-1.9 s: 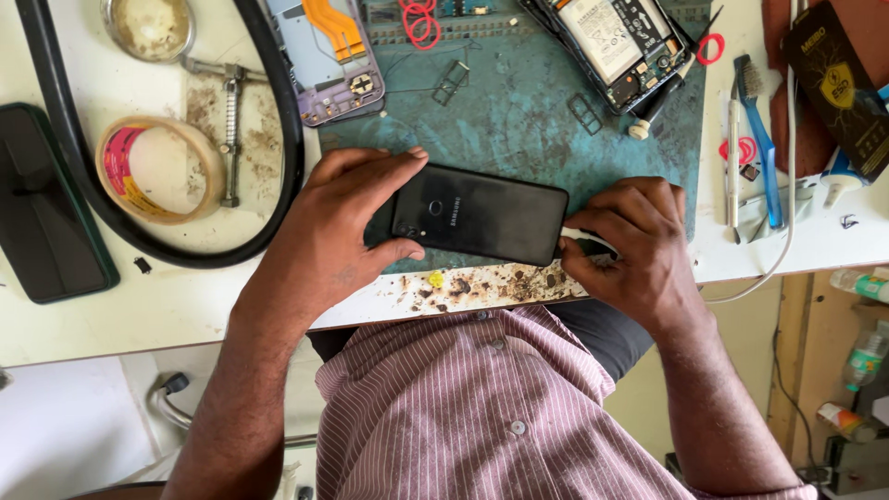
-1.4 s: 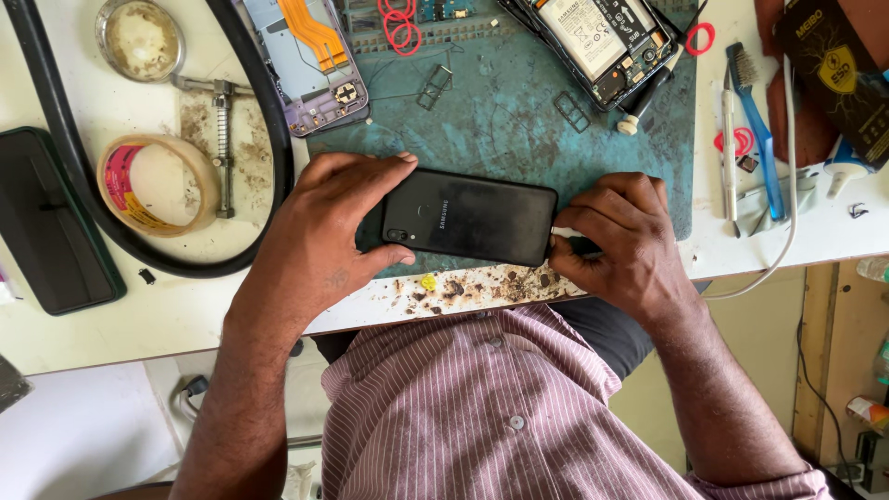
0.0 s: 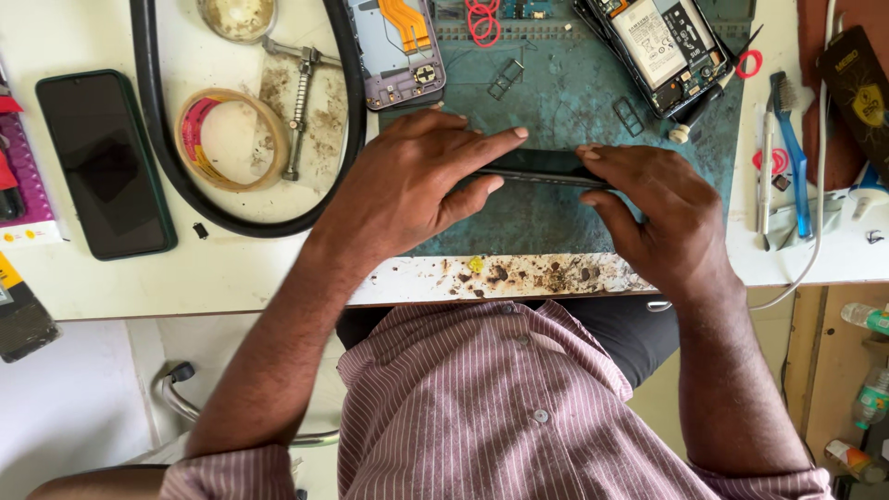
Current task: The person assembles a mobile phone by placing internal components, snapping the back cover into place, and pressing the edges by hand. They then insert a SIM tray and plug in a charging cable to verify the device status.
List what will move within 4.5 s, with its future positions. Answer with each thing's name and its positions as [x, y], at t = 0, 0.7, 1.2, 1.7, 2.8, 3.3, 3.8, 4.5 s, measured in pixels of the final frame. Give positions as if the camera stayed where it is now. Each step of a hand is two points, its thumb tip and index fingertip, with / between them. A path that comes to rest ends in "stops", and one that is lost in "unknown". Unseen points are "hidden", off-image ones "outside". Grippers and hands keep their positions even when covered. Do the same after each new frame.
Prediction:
black Samsung phone: [535, 167] [525, 154] [569, 191] [609, 190] [549, 182] [522, 180] [503, 176] [571, 204]
left hand: [494, 188]/[514, 134] [507, 165]/[519, 133] [564, 202]/[565, 182] [585, 207]/[597, 156] [531, 195]/[539, 172] [496, 199]/[497, 165] [493, 194]/[495, 163] [534, 209]/[560, 178]
right hand: [581, 195]/[589, 158] [539, 169]/[545, 140] [581, 190]/[608, 161] [659, 197]/[670, 181] [559, 190]/[568, 173] [543, 197]/[554, 168] [523, 182]/[525, 170] [584, 192]/[594, 194]

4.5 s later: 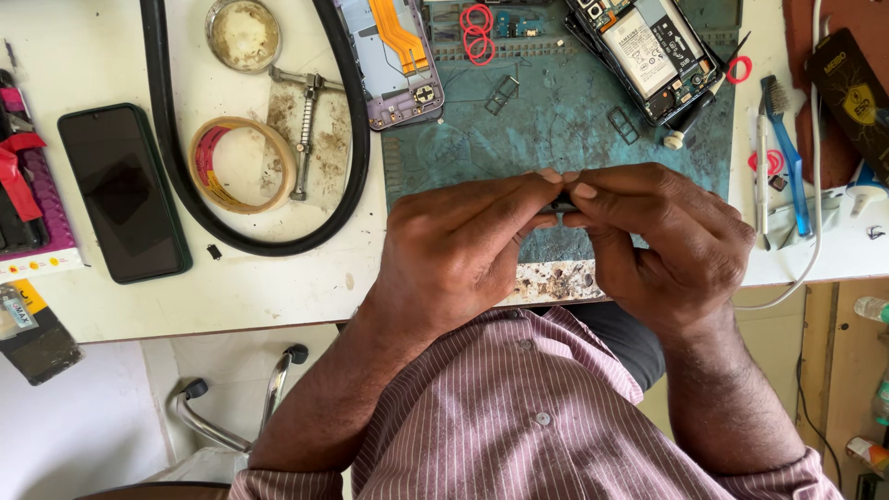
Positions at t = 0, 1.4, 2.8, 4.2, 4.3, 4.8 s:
black Samsung phone: [561, 203] [557, 190] [526, 201] [626, 192] [635, 173] [652, 179]
dark SIM tray: [501, 94] [501, 94] [501, 94] [501, 94] [501, 94] [529, 82]
left hand: [527, 210]/[549, 178] [546, 199]/[535, 189] [500, 214]/[499, 199] [608, 229]/[603, 183] [577, 192]/[582, 177] [496, 106]/[522, 60]
right hand: [573, 192]/[582, 192] [570, 193]/[574, 179] [551, 209]/[567, 180] [614, 197]/[636, 176] [635, 186]/[646, 158] [693, 158]/[661, 162]

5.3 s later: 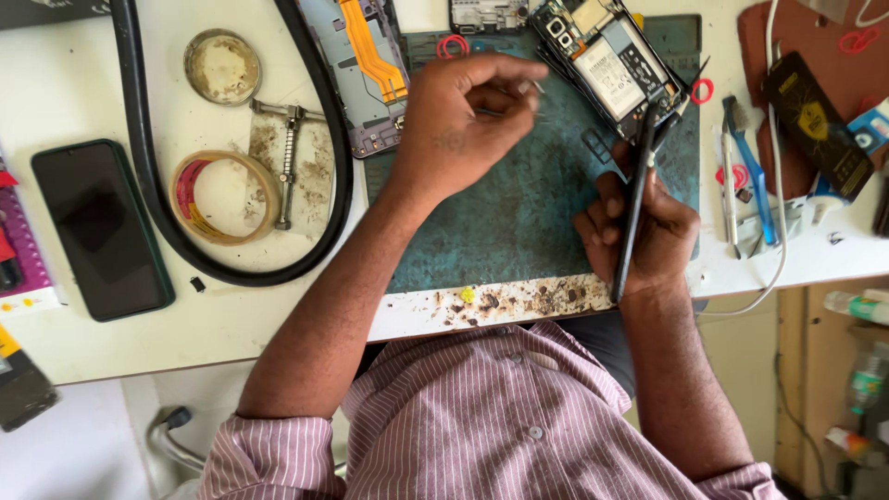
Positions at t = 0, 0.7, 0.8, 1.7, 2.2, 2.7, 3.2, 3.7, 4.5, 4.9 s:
black Samsung phone: [635, 203] [611, 197] [609, 197] [594, 198] [594, 204] [590, 213] [590, 215] [591, 214] [606, 216] [615, 221]
dark SIM tray: [535, 87] [575, 132] [575, 131] [562, 137] [573, 127] hidden hidden hidden hidden hidden
left hand: [535, 103]/[545, 71] [564, 156]/[559, 120] [564, 153]/[560, 121] [562, 155]/[554, 129] [566, 153]/[575, 102] [570, 161]/[587, 120] [563, 161]/[582, 122] [564, 161]/[588, 111] [573, 164]/[590, 117] [576, 172]/[597, 122]
right hand: [658, 178]/[620, 157] [634, 183]/[610, 163] [632, 184]/[609, 159] [607, 179]/[590, 163] [613, 188]/[587, 165] [614, 193]/[577, 167] [597, 194]/[574, 165] [611, 190]/[585, 168] [621, 194]/[585, 175] [634, 194]/[601, 196]

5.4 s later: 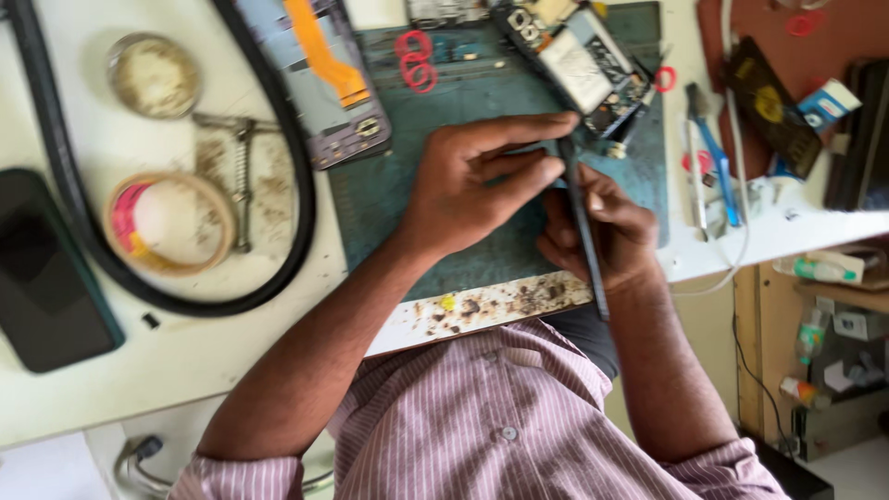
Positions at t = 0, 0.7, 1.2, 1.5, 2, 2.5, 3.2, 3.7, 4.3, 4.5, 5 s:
black Samsung phone: [583, 225] [570, 202] [569, 194] [569, 192] [514, 157] [539, 207] [523, 185] [522, 175] [516, 180] stops
silver craft knife: [696, 178] [696, 178] [696, 178] [696, 178] [696, 178] [696, 178] [701, 155] [757, 162] [720, 151] [711, 152] [698, 152]
left hand: [549, 168]/[563, 123] [552, 176]/[544, 164] [538, 162]/[531, 158] [545, 163]/[532, 157] [511, 162]/[511, 138] [544, 221]/[545, 205] [535, 206]/[540, 192] [530, 197]/[541, 177] [550, 212]/[537, 183] stops
right hand: [604, 197]/[567, 188] [563, 207]/[574, 144] [543, 201]/[578, 150] [550, 198]/[581, 140] [574, 208]/[579, 177] [655, 167]/[659, 156] [715, 162]/[708, 149] [685, 177]/[679, 173] [636, 174]/[641, 166] [628, 178]/[632, 172] [624, 180]/[626, 170]

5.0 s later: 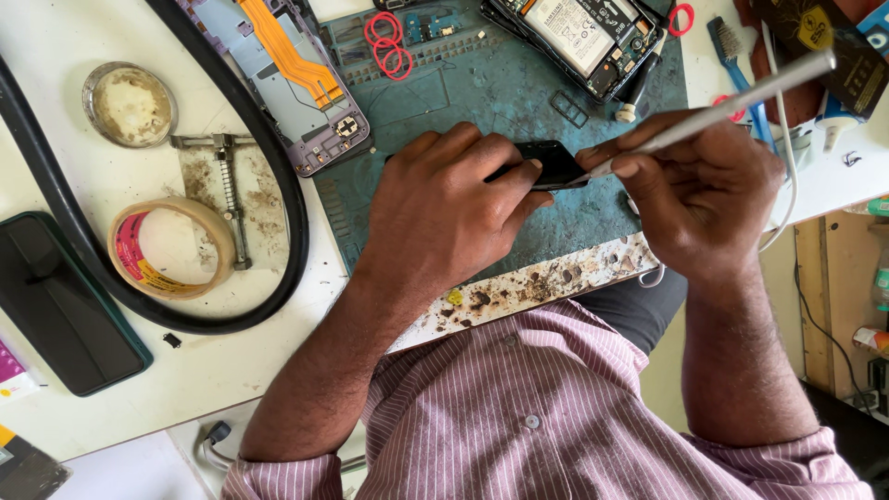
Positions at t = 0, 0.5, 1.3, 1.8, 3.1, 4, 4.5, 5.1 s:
silver craft knife: [706, 119] [680, 108] [694, 147] [671, 112] [678, 183] [696, 215] [653, 265] [704, 196]
right hand: [628, 152]/[631, 140] [610, 151]/[615, 141] [618, 164]/[622, 154] [607, 154]/[617, 142] [603, 189]/[619, 172] [609, 201]/[633, 188] [576, 216]/[607, 212] [603, 192]/[621, 183]

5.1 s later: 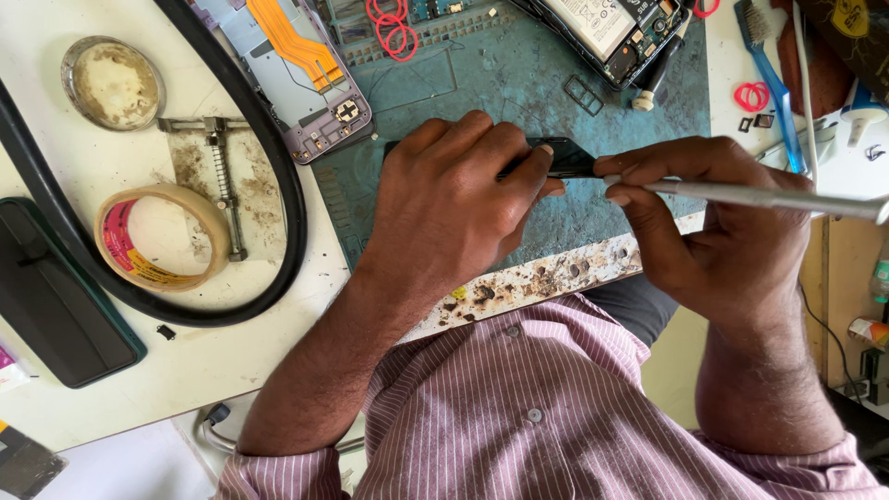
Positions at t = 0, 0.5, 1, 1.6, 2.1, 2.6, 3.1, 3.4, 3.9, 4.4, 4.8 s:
black Samsung phone: [503, 160] [506, 159] [515, 153] [516, 129] [561, 146] [558, 158] [564, 155] [569, 153] [530, 184] stops
dark SIM tray: hidden hidden hidden hidden hidden [496, 106] [495, 107] [498, 105] [483, 76] [495, 75] [470, 70]
silver craft knife: [743, 194] [650, 265] [629, 244] [737, 76] stops
left hand: [557, 190]/[537, 160] [557, 178]/[538, 146] [555, 171]/[537, 134] [501, 99]/[490, 87] [493, 112]/[490, 82] [495, 116]/[494, 97] [487, 114]/[501, 83] [479, 109]/[503, 77] [460, 91]/[471, 29] [466, 83]/[471, 58] [455, 71]/[453, 50]
right hand: [624, 183]/[644, 173] [594, 201]/[613, 219] [592, 182]/[600, 202] [717, 108]/[762, 68] [579, 159]/[583, 109] [572, 173]/[580, 117] [583, 165]/[581, 115] [589, 161]/[588, 113] [547, 185]/[546, 133] [573, 143]/[586, 126] [608, 109]/[622, 96]

